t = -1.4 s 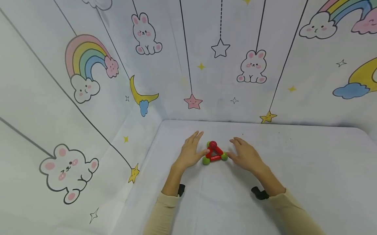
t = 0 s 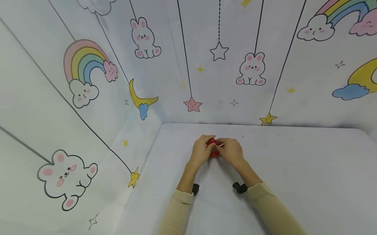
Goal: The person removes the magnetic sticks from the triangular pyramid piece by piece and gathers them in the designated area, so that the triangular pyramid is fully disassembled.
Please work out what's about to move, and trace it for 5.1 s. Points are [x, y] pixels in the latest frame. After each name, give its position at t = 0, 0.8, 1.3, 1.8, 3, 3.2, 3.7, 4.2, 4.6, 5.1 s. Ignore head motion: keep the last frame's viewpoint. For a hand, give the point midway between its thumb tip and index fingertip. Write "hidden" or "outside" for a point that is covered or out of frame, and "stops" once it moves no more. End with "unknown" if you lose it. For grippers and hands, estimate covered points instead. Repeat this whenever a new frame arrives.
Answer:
red and green magnetic pyramid structure: [214, 150] [212, 150] [212, 149] [211, 150] [212, 152] [212, 151] [211, 152] [206, 153] [206, 155] [220, 152]
red magnetic ball: [212, 141] [208, 139] [201, 139] [194, 141] [192, 149] stops
red magnetic stick: hidden hidden hidden [200, 148] [202, 153] [203, 157] stops
left hand: [216, 140] [213, 139] [205, 138] [197, 140] [194, 148] stops
right hand: [216, 144] [216, 143] [222, 145] [231, 146] [237, 156] [237, 153] [223, 147] [208, 147] [201, 144] [196, 146]

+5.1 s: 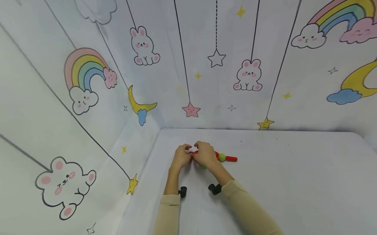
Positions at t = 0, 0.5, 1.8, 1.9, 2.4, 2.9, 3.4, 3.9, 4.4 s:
red and green magnetic pyramid structure: [219, 157] [219, 157] [223, 158] [223, 158] [226, 158] [228, 158] [215, 159] stops
red magnetic ball: [190, 154] hidden [193, 157] [193, 157] [188, 154] [187, 148] [185, 140] stops
left hand: [193, 151] [194, 152] [194, 152] [195, 152] [189, 149] [187, 143] [186, 136] stops
right hand: [195, 151] [195, 153] [199, 154] [200, 154] [202, 155] [202, 155] [211, 151] [217, 150] [218, 149]

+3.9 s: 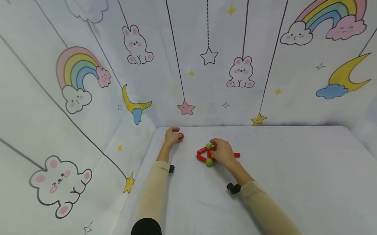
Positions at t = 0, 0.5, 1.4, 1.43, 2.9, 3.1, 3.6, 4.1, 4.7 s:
red magnetic stick: [201, 151] [201, 151] [201, 151] [201, 151] [203, 151] [203, 151] [203, 149] [201, 150] [190, 146]
left hand: [181, 133] [181, 132] [180, 131] [182, 132] [201, 148] [200, 147] [200, 145] [198, 145] [186, 142]

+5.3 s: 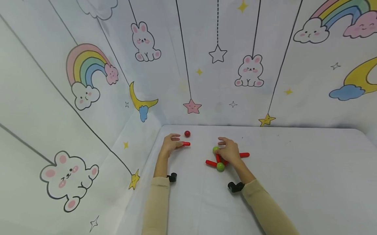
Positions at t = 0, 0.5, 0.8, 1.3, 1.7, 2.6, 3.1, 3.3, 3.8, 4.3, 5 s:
red magnetic stick: [211, 163] [211, 163] [211, 163] [211, 163] [211, 163] [213, 165] [213, 165] [212, 165] [211, 164] [211, 164] [191, 153]
left hand: [182, 140] [179, 138] [179, 139] [177, 139] [184, 140] [211, 155] [209, 156] [208, 155] [208, 155] [207, 154] [187, 146]
right hand: [218, 145] [219, 145] [218, 146] [221, 147] [222, 154] [219, 157] stops

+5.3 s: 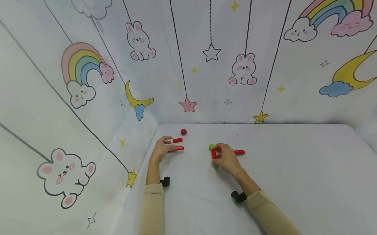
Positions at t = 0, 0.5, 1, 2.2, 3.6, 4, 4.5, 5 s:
red and green magnetic pyramid structure: [217, 154] [216, 153] [215, 153] [217, 152] [222, 148] stops
green magnetic ball: [212, 147] [212, 147] [209, 148] [210, 151] [210, 151] [209, 152] [206, 149] [203, 145]
left hand: [175, 143] [172, 141] [172, 141] [185, 139] [212, 149] [212, 148] [210, 147] [204, 141]

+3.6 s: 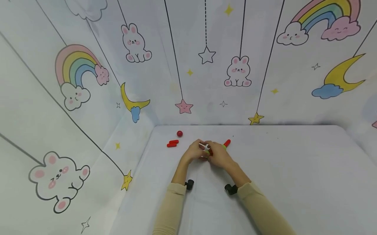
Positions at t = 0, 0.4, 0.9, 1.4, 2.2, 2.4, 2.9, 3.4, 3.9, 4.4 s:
green magnetic ball: [206, 153] [205, 153] [202, 150] [199, 147] [193, 134] stops
left hand: [208, 151] [208, 150] [206, 149] [200, 142] [194, 130] [194, 131] [195, 131] [194, 130] [199, 132] [214, 148]
right hand: [208, 151] [208, 151] [208, 151] [209, 153] [208, 152] [208, 152] [208, 151] [213, 147] [221, 147] [225, 151]

